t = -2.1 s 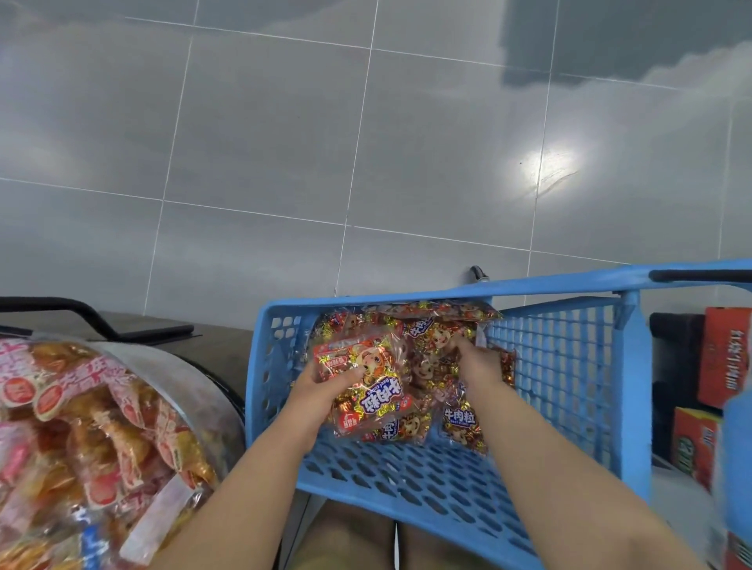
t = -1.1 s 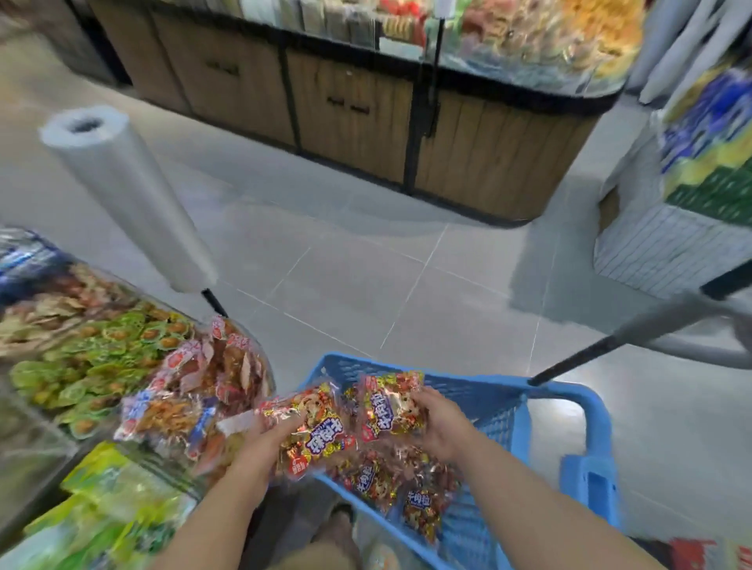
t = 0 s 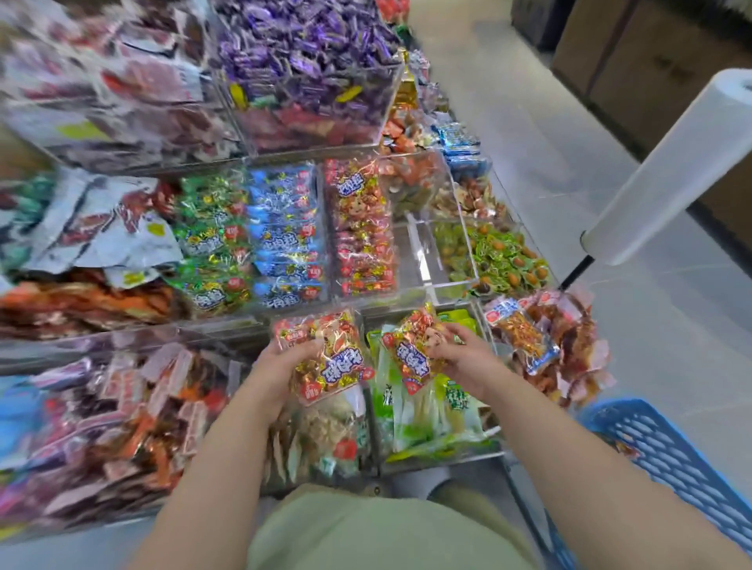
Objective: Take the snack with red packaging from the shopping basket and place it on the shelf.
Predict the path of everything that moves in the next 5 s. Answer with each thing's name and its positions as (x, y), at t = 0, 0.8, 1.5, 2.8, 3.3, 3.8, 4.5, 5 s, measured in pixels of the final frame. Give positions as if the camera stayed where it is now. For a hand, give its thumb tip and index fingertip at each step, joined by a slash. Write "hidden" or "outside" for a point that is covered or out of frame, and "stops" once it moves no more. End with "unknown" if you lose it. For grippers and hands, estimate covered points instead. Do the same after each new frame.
red beef snack packet: (417, 348) (440, 210) (404, 239) (402, 222) (405, 208) (411, 206) (410, 209) (409, 217)
red beef snack packet: (327, 355) (325, 228) (330, 214) (324, 226) (325, 222) (323, 230) stops
left hand: (323, 343)/(317, 331) (320, 218)/(312, 211) (328, 206)/(315, 204) (314, 222)/(313, 215) (326, 209)/(314, 215) (313, 226)/(313, 217) stops
right hand: (425, 354)/(431, 330) (441, 212)/(448, 191) (417, 237)/(411, 224) (418, 215)/(412, 203) (403, 216)/(420, 188) (394, 213)/(407, 216) (392, 202)/(427, 218) (411, 208)/(417, 218)

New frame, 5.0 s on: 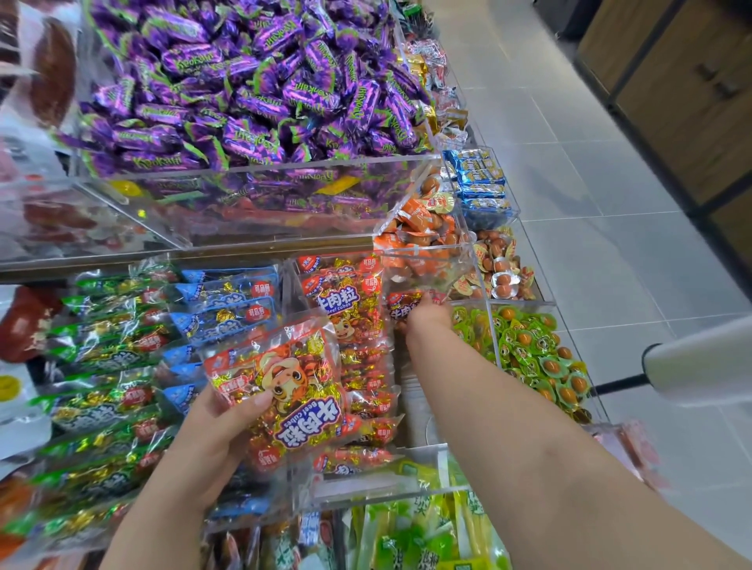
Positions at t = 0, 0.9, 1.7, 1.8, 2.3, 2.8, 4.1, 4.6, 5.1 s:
red beef snack packet: (280, 391) (290, 393) (421, 372) (472, 341) (412, 324) (409, 321) (421, 336) hidden hidden
red beef snack packet: hidden hidden (327, 395) (323, 392) (282, 388) (280, 394) (366, 423) (434, 325) (414, 335)
left hand: (265, 402)/(271, 364) (285, 405)/(279, 357) (340, 361)/(317, 352) (314, 361)/(305, 360) (284, 359)/(273, 362) (285, 379)/(288, 366) (366, 430)/(359, 398) (326, 415)/(312, 376) (300, 388)/(262, 325)
right hand: (419, 297)/(425, 303) (418, 313)/(410, 323) (413, 397)/(419, 369) (475, 364)/(492, 341) (432, 338)/(426, 329) (426, 344)/(423, 315) (377, 430)/(401, 350) (457, 335)/(462, 301) (433, 341)/(423, 310)

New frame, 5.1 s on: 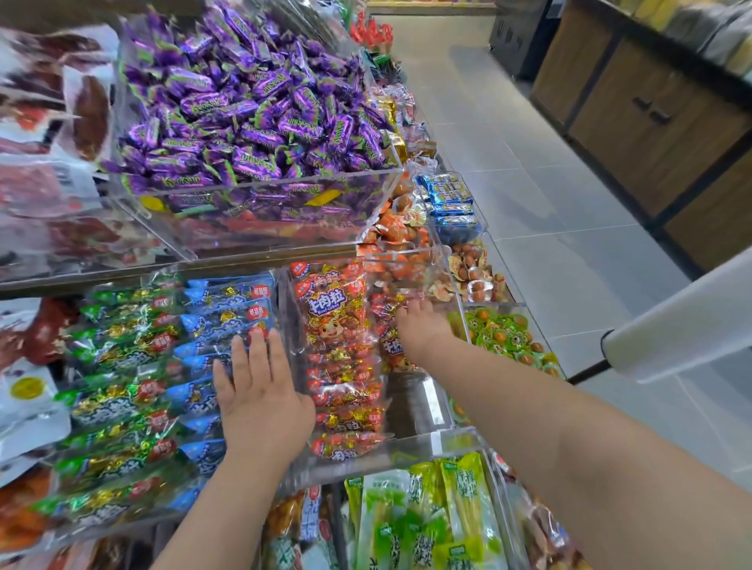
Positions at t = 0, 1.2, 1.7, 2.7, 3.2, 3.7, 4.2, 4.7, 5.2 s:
left hand: (296, 378)/(261, 322) (293, 411)/(267, 350) (301, 388)/(267, 329) outside outside outside outside outside outside
right hand: (414, 336)/(404, 311) (388, 351)/(421, 342) (408, 363)/(410, 368) outside outside outside outside outside outside

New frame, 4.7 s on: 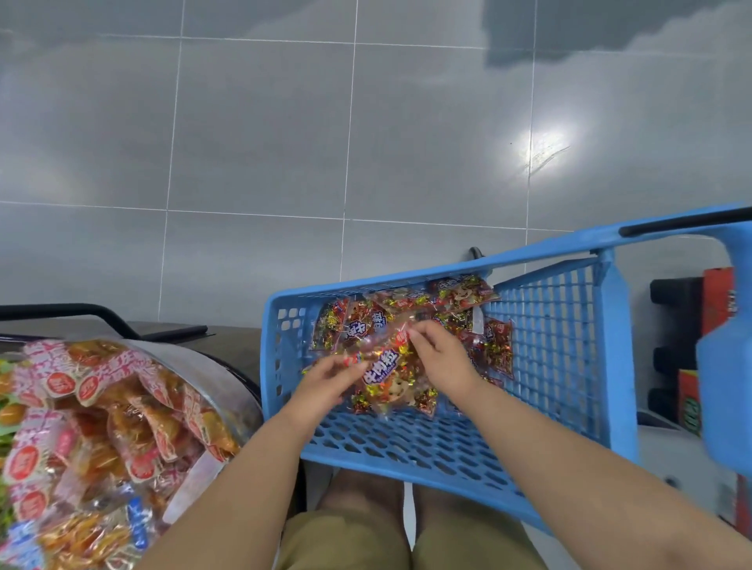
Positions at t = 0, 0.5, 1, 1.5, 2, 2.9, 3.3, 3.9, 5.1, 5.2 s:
red beef snack packet: (385, 368) (327, 353) (328, 349) (346, 348) (310, 368) outside outside outside outside outside
red beef snack packet: hidden (397, 322) (413, 369) (381, 380) (350, 386) outside outside outside outside outside
red beef snack packet: hidden hidden hidden (438, 322) (443, 312) outside outside outside outside outside
left hand: (366, 363)/(360, 360) (339, 355)/(328, 345) (335, 335)/(321, 333) (379, 369)/(367, 354) (346, 378)/(338, 370) outside outside outside outside outside
right hand: (410, 330)/(405, 343) (411, 298)/(412, 302) (435, 369)/(423, 331) (436, 310)/(442, 311) (445, 321)/(448, 316) outside outside outside outside outside

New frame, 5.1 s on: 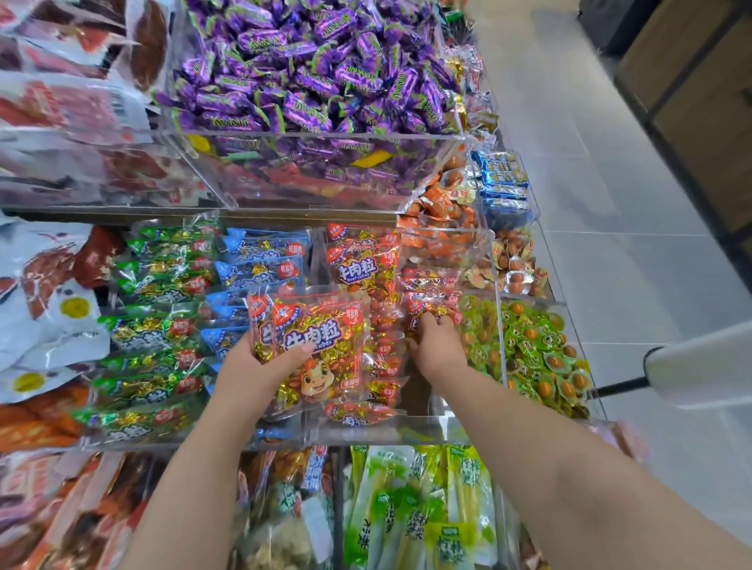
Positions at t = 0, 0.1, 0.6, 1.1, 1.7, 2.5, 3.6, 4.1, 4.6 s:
red beef snack packet: (264, 329) (264, 330) (319, 325) (356, 346) (328, 347) (324, 351) (326, 351) (391, 354) (428, 340)
red beef snack packet: (317, 349) (318, 348) (371, 348) (408, 385) (426, 340) (430, 331) (431, 344) hidden hidden
left hand: (318, 342)/(289, 331) (319, 342)/(291, 330) (367, 341)/(348, 329) (397, 365)/(372, 355) (315, 327)/(287, 331) (316, 331)/(318, 336) (311, 331)/(312, 332) (380, 344)/(394, 328) (323, 350)/(290, 290)
right hand: (410, 336)/(421, 329) (411, 344)/(420, 334) (430, 299)/(415, 307) (414, 387)/(416, 355) (450, 326)/(434, 316) (425, 359)/(417, 346) (428, 346)/(425, 344) (396, 356)/(396, 292) (446, 338)/(429, 315)

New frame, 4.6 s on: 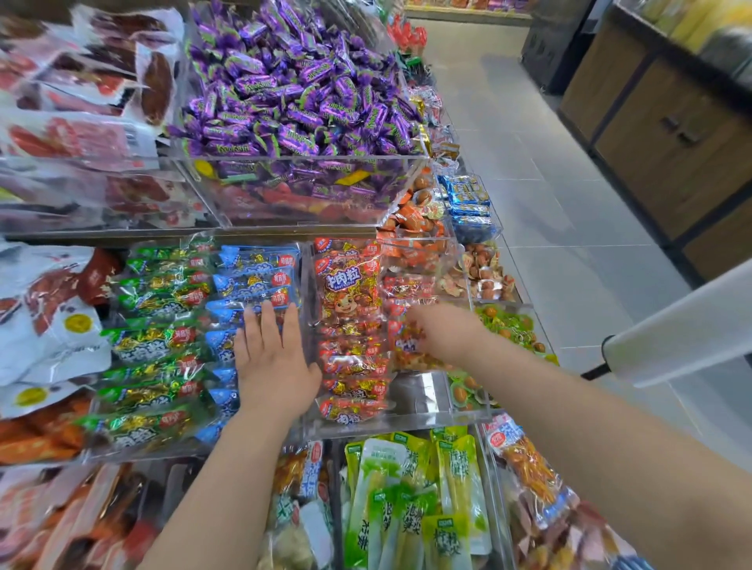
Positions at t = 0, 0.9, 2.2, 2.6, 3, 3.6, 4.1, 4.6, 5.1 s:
red beef snack packet: (411, 338) (418, 343) (418, 358) (418, 358) hidden hidden hidden hidden hidden
left hand: (316, 352)/(284, 297) (310, 358)/(286, 303) (476, 415)/(487, 416) outside outside outside outside outside outside
right hand: (427, 334)/(410, 316) (407, 358)/(449, 342) (538, 429)/(537, 432) outside outside outside outside outside outside

